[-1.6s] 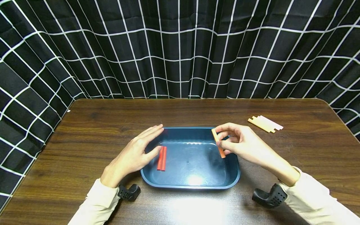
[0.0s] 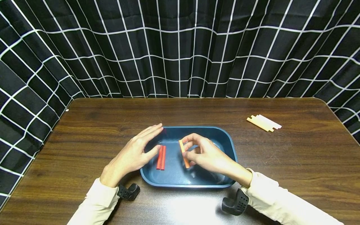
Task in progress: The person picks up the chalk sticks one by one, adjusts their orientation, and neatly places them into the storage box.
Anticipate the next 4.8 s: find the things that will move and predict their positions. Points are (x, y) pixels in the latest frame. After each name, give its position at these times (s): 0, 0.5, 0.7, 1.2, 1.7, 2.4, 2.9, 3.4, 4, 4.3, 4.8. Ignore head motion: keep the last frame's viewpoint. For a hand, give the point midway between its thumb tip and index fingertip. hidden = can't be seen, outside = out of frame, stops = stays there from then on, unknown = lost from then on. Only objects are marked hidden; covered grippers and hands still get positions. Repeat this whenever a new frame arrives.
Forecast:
orange chalk stick: (184, 154) (178, 156) (176, 156) (174, 157) (167, 159) stops
right hand: (190, 146) (184, 147) (183, 147) (181, 148) (180, 147) (183, 149) (197, 148) (209, 145) (223, 133) (235, 126) (244, 123)

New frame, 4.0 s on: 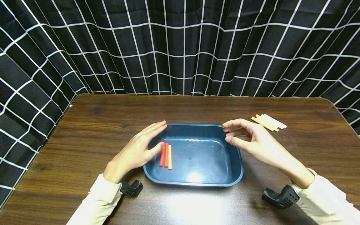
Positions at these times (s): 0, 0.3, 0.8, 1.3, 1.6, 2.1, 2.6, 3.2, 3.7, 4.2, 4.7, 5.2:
orange chalk stick: (262, 124) (262, 124) (262, 124) (262, 124) (262, 123) (262, 124) (261, 128) (260, 129) (254, 129) (252, 130) (251, 133) (247, 135)
right hand: (227, 132) (239, 125) (248, 122) (255, 122) (257, 121) (258, 122) (257, 125) (256, 127) (251, 125) (250, 125) (250, 127) (244, 128)

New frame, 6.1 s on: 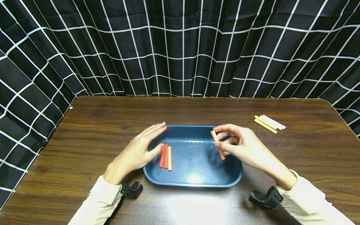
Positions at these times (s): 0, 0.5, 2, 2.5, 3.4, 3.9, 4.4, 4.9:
orange chalk stick: (218, 145) (205, 148) (181, 156) (179, 157) (173, 159) stops
right hand: (219, 135) (207, 139) (184, 146) (186, 146) (194, 143) (214, 135) (242, 120) (258, 117)

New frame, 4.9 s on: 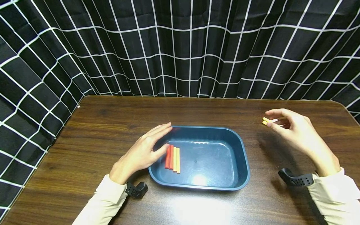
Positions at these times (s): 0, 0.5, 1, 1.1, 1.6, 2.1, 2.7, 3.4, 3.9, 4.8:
yellow chalk stick: (273, 129) (273, 129) (275, 131) (275, 132) (275, 134) (273, 131) (263, 134) (252, 136) (238, 140) (210, 152)
right hand: (267, 119) (270, 124) (270, 128) (271, 129) (270, 130) (269, 126) (260, 128) (252, 130) (238, 133) (214, 141)

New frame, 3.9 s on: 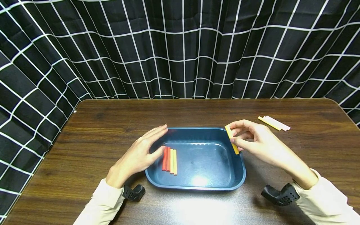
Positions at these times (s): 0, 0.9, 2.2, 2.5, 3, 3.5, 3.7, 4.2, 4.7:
yellow chalk stick: (232, 140) (205, 152) (188, 159) (187, 162) (179, 165) stops
right hand: (232, 132) (209, 142) (193, 149) (192, 151) (192, 151) (196, 147) (200, 144) (216, 136) (229, 129)

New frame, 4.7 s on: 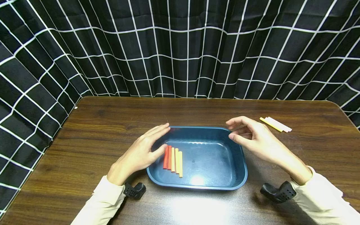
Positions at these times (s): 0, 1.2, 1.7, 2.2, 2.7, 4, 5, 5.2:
yellow chalk stick: (271, 124) (271, 124) (271, 124) (270, 124) (270, 129) (265, 128) (253, 132) (249, 135)
right hand: (231, 129) (253, 121) (260, 120) (264, 121) (264, 125) (260, 124) (251, 124) (247, 125)

